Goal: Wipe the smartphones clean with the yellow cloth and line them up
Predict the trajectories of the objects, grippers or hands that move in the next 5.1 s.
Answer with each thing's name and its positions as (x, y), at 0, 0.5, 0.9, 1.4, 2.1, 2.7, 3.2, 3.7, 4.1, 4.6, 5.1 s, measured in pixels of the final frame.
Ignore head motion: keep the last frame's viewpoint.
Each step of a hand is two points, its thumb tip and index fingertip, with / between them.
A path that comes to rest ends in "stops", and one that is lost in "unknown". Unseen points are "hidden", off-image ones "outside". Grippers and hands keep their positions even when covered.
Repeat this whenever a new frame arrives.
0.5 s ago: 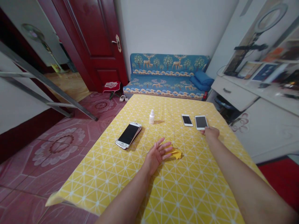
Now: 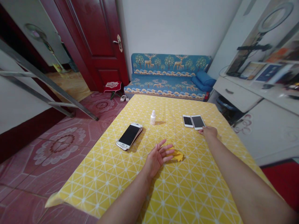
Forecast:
large white smartphone: (129, 135) (129, 135) (129, 135) (129, 135) (130, 135) (129, 131) (147, 142) (167, 154) (165, 153) (172, 155) (173, 157)
yellow cloth: (177, 156) (177, 156) (177, 156) (174, 153) (175, 153) (176, 153) (177, 155) (189, 148) (198, 147) (182, 142) (177, 142)
left hand: (158, 144)/(166, 141) (158, 144)/(166, 141) (158, 144)/(166, 141) (159, 146)/(162, 141) (134, 142)/(125, 127) (132, 138)/(118, 122) unknown
right hand: (201, 124)/(202, 125) (200, 124)/(202, 123) (200, 127)/(201, 126) (171, 157)/(171, 146) (177, 152)/(174, 152) (177, 152)/(174, 152) (178, 151)/(176, 151) (194, 147)/(192, 150) (197, 145)/(199, 146) (180, 144)/(180, 144) (175, 143)/(172, 144)

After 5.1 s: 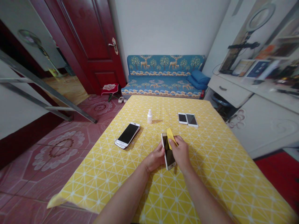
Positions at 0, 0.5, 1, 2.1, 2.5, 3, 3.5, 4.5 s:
large white smartphone: (168, 151) (169, 155) (167, 152) (166, 151) (166, 152) (165, 149) (164, 150) (162, 146)
yellow cloth: (171, 138) (168, 139) (164, 144) (176, 133) (170, 137) (162, 151) (170, 146) (166, 148)
left hand: (165, 148)/(170, 140) (165, 148)/(170, 140) (165, 148)/(168, 147) (161, 144)/(172, 143) (161, 145)/(170, 143) (161, 147)/(166, 148) (160, 143)/(169, 144) (158, 141)/(166, 142)
right hand: (170, 139)/(168, 140) (167, 141)/(162, 138) (167, 147)/(159, 143) (176, 135)/(173, 134) (171, 139)/(169, 137) (168, 154)/(162, 154) (172, 147)/(169, 144) (172, 153)/(165, 151)

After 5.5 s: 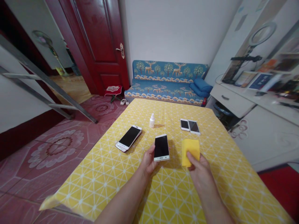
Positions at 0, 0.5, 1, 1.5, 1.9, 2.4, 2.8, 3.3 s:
large white smartphone: (161, 147) (161, 149) (166, 157) (167, 161) (164, 155) (162, 157) (161, 156) hidden
yellow cloth: (191, 151) (165, 158) (180, 145) (182, 145) (185, 144) (173, 143) (165, 145) (148, 165)
left hand: (157, 145)/(161, 141) (161, 148)/(162, 144) (166, 152)/(170, 146) (167, 155)/(174, 153) (165, 153)/(172, 150) (164, 150)/(171, 155) (158, 145)/(167, 151) unknown
right hand: (187, 153)/(187, 148) (170, 165)/(163, 160) (182, 148)/(177, 144) (182, 146)/(179, 144) (184, 145)/(183, 143) (172, 144)/(171, 142) (168, 151)/(162, 143) (156, 171)/(146, 166)

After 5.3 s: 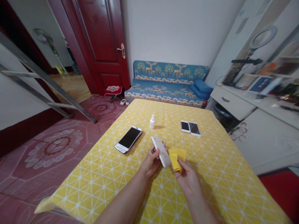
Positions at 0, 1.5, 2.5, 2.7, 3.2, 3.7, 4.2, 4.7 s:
large white smartphone: (161, 151) (170, 162) (166, 158) (165, 155) (163, 153) (166, 157) (169, 164) (170, 165)
yellow cloth: (177, 158) (172, 147) (167, 156) (168, 162) (172, 164) (170, 152) (168, 145) (174, 143)
left hand: (160, 149)/(162, 143) (170, 164)/(174, 149) (166, 157)/(170, 149) (164, 155)/(168, 147) (160, 151)/(165, 144) (164, 156)/(168, 146) (167, 162)/(173, 152) (168, 164)/(176, 155)
right hand: (180, 157)/(178, 155) (172, 148)/(168, 148) (167, 158)/(161, 153) (167, 163)/(160, 156) (174, 164)/(168, 165) (171, 156)/(164, 151) (172, 151)/(163, 143) (178, 146)/(171, 143)

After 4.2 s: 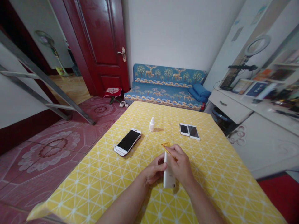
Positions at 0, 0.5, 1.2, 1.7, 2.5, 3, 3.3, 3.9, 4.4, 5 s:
large white smartphone: (169, 168) (169, 169) (164, 166) (160, 159) (159, 150) (160, 150) (160, 152) (163, 154) (165, 164) (161, 158)
yellow cloth: (167, 148) (173, 146) (175, 149) (164, 165) (171, 158) (156, 170) (168, 179) (159, 169) (176, 148) (173, 145)
left hand: (167, 165)/(173, 156) (168, 168)/(175, 159) (165, 155)/(167, 157) (159, 151)/(161, 155) (158, 152)/(159, 145) (159, 152)/(160, 148) (160, 153)/(159, 144) (163, 154)/(164, 145) (166, 159)/(171, 153) (156, 152)/(168, 155)
right hand: (171, 154)/(163, 146) (177, 149)/(171, 146) (177, 150)/(172, 145) (171, 172)/(160, 166) (173, 160)/(168, 153) (160, 175)/(152, 171) (167, 179)/(164, 174) (169, 176)/(157, 171) (182, 152)/(176, 147) (175, 146)/(170, 140)

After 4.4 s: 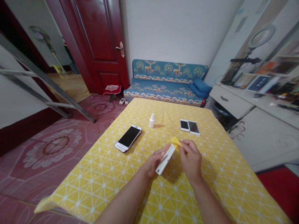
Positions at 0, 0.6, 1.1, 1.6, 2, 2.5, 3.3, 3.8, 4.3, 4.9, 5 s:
large white smartphone: (165, 159) (161, 153) (160, 156) (158, 151) (159, 153) (155, 146) (174, 141) hidden hidden (205, 130) (205, 130)
yellow cloth: (176, 143) (173, 141) (162, 146) (151, 163) (163, 156) (168, 151) (171, 161) (171, 161) (171, 161) (164, 156) (164, 155)
left hand: (166, 154)/(171, 148) (156, 147)/(168, 150) (158, 145)/(165, 149) (153, 145)/(167, 148) (156, 145)/(165, 147) (152, 144)/(158, 137) (165, 150)/(169, 143) (167, 151)/(170, 145) (167, 150)/(170, 145) (149, 144)/(152, 138) (141, 142)/(139, 133)
right hand: (182, 147)/(176, 142) (175, 141)/(171, 135) (165, 151)/(158, 143) (158, 169)/(148, 164) (169, 162)/(159, 155) (173, 156)/(165, 150) (181, 149)/(181, 147) unknown

